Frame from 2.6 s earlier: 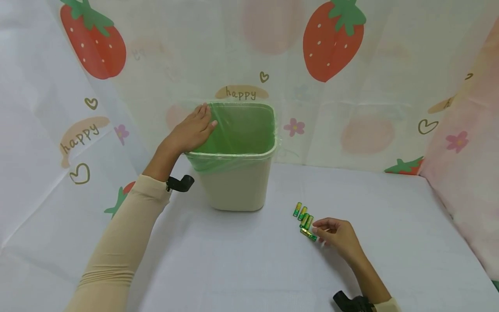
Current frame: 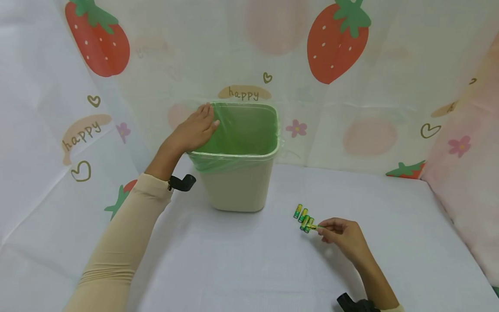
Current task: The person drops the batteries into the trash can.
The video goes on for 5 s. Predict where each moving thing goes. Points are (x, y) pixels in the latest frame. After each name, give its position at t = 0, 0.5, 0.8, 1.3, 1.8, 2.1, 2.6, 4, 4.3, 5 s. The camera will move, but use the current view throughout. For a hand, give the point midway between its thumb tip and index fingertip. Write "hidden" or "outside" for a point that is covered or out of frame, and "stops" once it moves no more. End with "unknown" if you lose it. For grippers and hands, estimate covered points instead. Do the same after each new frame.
green and yellow battery: (314, 227) (314, 219) (315, 209) (311, 195) (305, 183) (300, 175) (293, 160) (263, 126) (253, 126) (241, 131)
right hand: (311, 224) (312, 216) (313, 207) (308, 194) (304, 182) (299, 175) (293, 161) (264, 129) (255, 128) (242, 132)

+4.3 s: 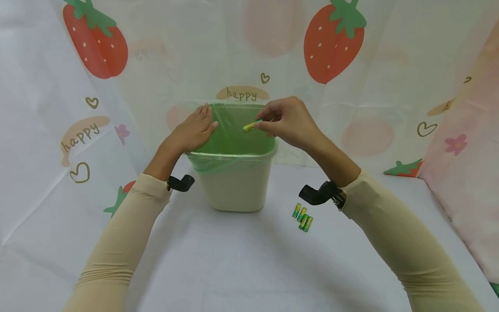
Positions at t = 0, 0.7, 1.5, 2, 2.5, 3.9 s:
green and yellow battery: (251, 126) (239, 131) (242, 140) hidden hidden hidden
right hand: (253, 128) (240, 132) (242, 137) (242, 137) (245, 138) (271, 165)

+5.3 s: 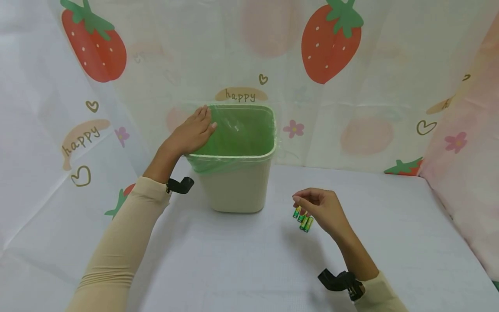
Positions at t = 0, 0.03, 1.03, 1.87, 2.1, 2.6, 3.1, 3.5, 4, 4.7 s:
green and yellow battery: (309, 224) (309, 224) (309, 224) (309, 224) (309, 224) (309, 224) (310, 224) (312, 226) (317, 223) (318, 206)
right hand: (287, 196) (287, 196) (295, 203) (306, 211) (306, 213) (306, 216) (305, 219) (307, 225) (309, 221) (312, 203)

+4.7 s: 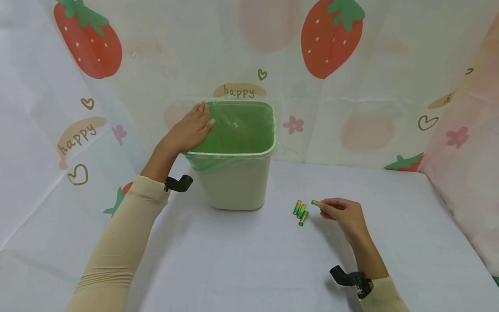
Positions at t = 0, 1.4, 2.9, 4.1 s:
green and yellow battery: (318, 204) (306, 170) (271, 122) (240, 120)
right hand: (312, 200) (301, 169) (270, 123) (240, 121)

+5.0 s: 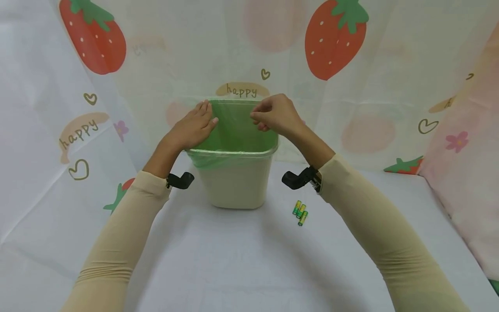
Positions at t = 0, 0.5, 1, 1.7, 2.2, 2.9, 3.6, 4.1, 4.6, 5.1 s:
right hand: (248, 119) (255, 125) (270, 131) (289, 151) (293, 172) (299, 196) (302, 210) (300, 214) stops

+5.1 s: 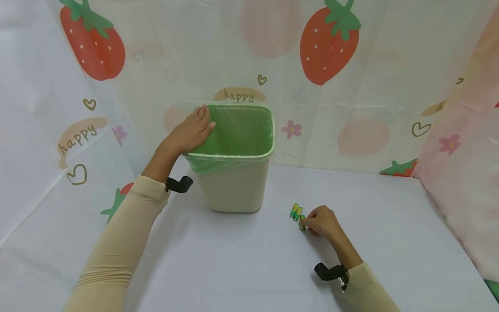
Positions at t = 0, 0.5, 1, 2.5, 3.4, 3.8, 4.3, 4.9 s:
green and yellow battery: (302, 223) (305, 224) (305, 204) (292, 160) (266, 135) (252, 124) (240, 119) hidden
right hand: (297, 220) (299, 220) (300, 203) (289, 161) (268, 137) (255, 127) (242, 121) unknown

